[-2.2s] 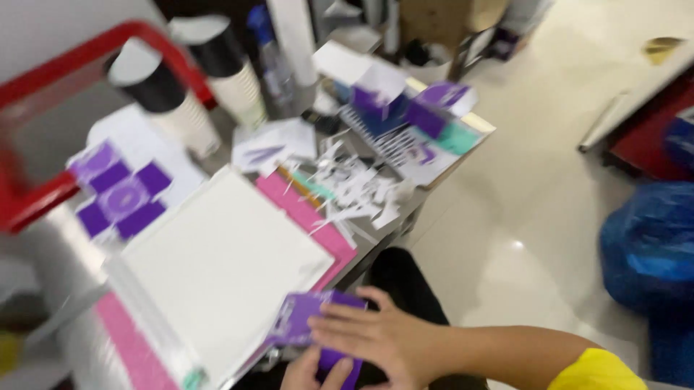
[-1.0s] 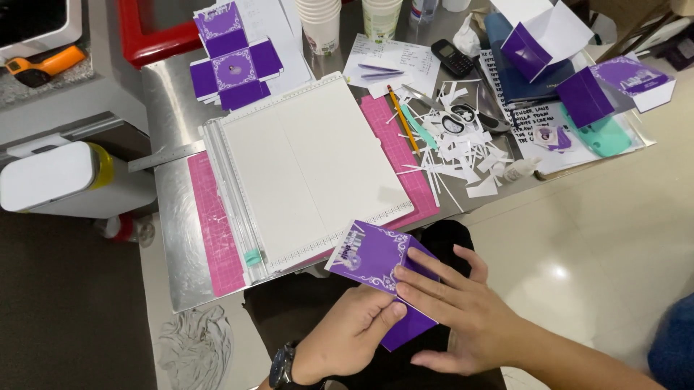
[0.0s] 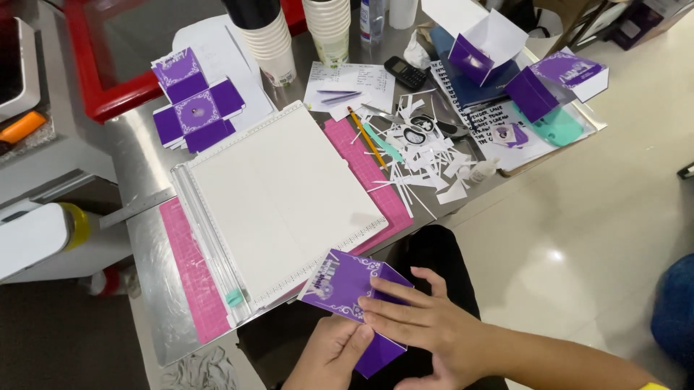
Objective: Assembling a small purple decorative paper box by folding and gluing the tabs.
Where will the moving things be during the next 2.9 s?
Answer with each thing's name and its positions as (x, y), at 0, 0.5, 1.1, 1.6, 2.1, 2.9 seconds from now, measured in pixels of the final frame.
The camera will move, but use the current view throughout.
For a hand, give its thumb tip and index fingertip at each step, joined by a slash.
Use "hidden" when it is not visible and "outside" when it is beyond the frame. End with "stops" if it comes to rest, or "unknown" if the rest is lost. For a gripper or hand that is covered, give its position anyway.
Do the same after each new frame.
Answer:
purple decorative paper box: (360, 304) (355, 294) (347, 283) (344, 289) (350, 291) (344, 295)
left hand: (371, 327)/(360, 351) (378, 320)/(395, 295) (380, 330)/(370, 283) (369, 321)/(375, 306) (369, 328)/(376, 317) (360, 320)/(354, 342)
right hand: outside/(366, 321) (388, 339)/(364, 320) (391, 371)/(363, 309) (389, 353)/(378, 292) (380, 364)/(357, 310) (373, 367)/(350, 310)

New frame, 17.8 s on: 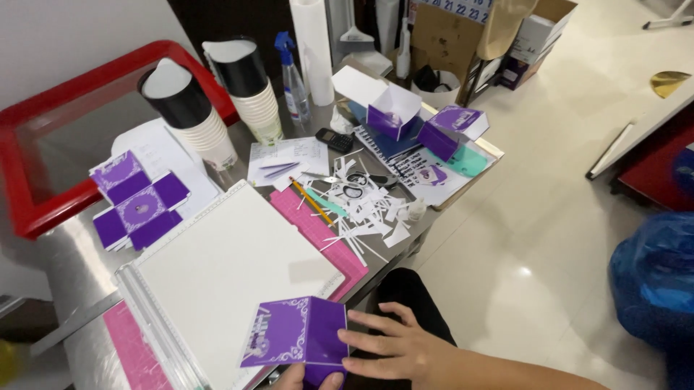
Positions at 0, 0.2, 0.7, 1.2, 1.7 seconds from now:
purple decorative paper box: (304, 338) (317, 324) (324, 328) (331, 328) (333, 327)
right hand: outside/(346, 366) outside/(339, 336) outside/(328, 342) outside/(337, 343) outside/(340, 351)

